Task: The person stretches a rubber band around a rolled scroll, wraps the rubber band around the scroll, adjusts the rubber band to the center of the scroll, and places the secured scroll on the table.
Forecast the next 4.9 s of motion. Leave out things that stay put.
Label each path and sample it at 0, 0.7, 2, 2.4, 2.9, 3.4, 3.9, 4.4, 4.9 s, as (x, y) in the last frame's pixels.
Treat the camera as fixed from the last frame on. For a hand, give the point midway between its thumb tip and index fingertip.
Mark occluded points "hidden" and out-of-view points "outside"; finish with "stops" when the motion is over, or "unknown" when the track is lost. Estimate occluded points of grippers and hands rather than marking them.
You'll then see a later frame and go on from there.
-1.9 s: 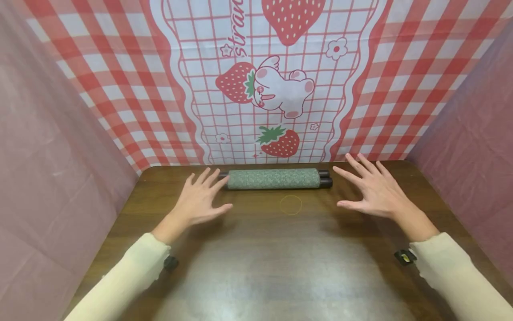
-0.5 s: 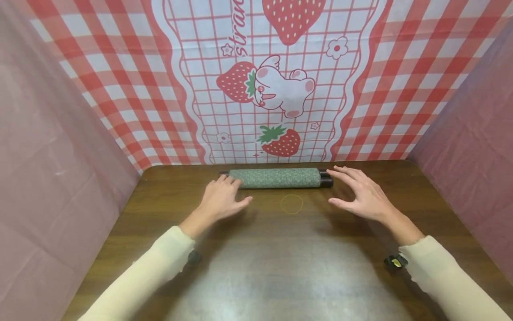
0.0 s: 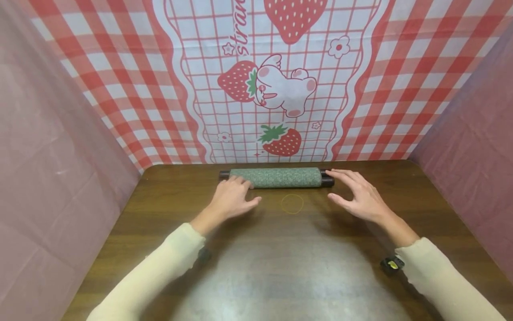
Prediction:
left hand: (261, 193) (272, 195) (283, 200) (285, 201) (282, 203) (283, 201) (282, 198) (287, 194) (286, 187)
right hand: (332, 184) (327, 187) (321, 190) (321, 192) (320, 192) (321, 191) (319, 192) (319, 191) (322, 188)

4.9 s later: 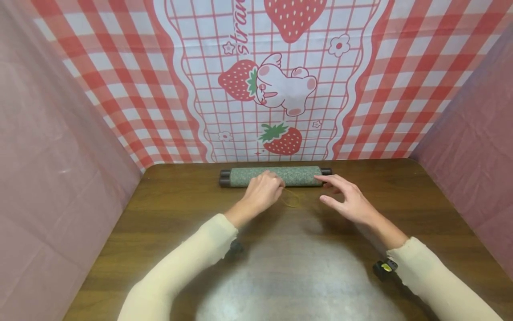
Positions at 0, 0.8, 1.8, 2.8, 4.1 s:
yellow rubber band: (290, 198) (274, 189) (263, 184) (260, 185) (256, 187)
left hand: (287, 186) (275, 181) (261, 182) (259, 177) (257, 173)

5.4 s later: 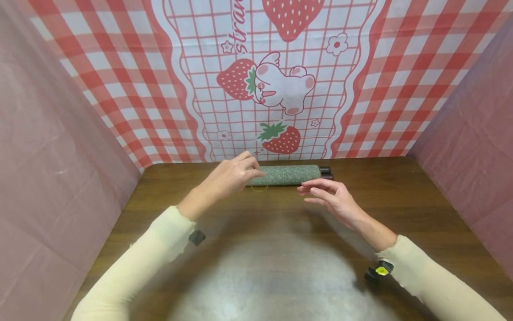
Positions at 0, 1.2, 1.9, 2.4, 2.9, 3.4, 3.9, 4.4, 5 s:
yellow rubber band: (260, 183) (260, 183) (274, 183) (279, 185) (283, 188) (285, 187) stops
left hand: (264, 175) (268, 173) (277, 173) (281, 176) (285, 178) (290, 178) (293, 180) stops
right hand: (311, 187) (311, 186) (310, 188) (308, 189) (304, 188) (300, 188) (297, 189) (295, 191) (293, 193)

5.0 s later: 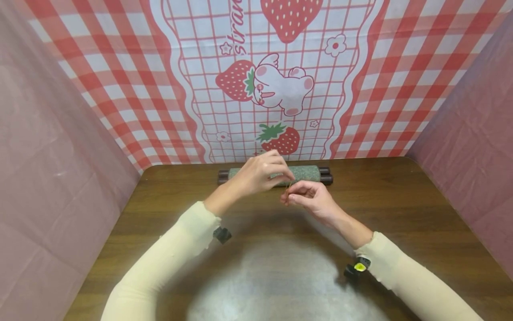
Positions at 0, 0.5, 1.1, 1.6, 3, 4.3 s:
yellow rubber band: (289, 188) (289, 187) (287, 187) (284, 189) (304, 181) (309, 186)
left hand: (294, 180) (296, 180) (293, 175) (285, 176) (287, 202) (283, 193)
right hand: (292, 194) (289, 197) (285, 207) (284, 208) (299, 182) (301, 184)

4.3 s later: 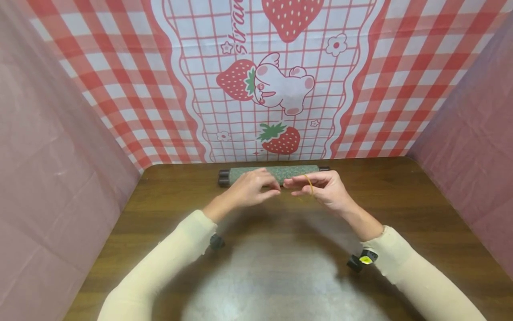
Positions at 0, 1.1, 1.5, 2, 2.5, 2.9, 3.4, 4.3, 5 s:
yellow rubber band: (310, 185) (325, 182) (328, 179) (332, 178) (342, 177) (343, 176) (345, 187) (342, 191) (340, 193)
left hand: (283, 192) (261, 191) (261, 187) (259, 183) (249, 180) (250, 181) (249, 176) (252, 176) (256, 177)
right hand: (302, 183) (316, 181) (318, 177) (322, 176) (332, 173) (333, 171) (338, 187) (335, 193) (334, 195)

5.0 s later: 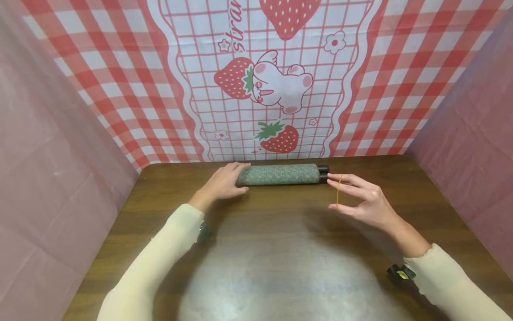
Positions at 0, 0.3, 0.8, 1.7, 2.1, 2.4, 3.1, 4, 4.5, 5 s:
yellow rubber band: (338, 192) (338, 192) (337, 194) (336, 195) (339, 194) (343, 191) (343, 189) (343, 191) (348, 190) (351, 188)
right hand: (332, 194) (332, 194) (331, 195) (331, 196) (333, 196) (336, 191) (335, 190) (335, 192) (338, 193) (343, 186)

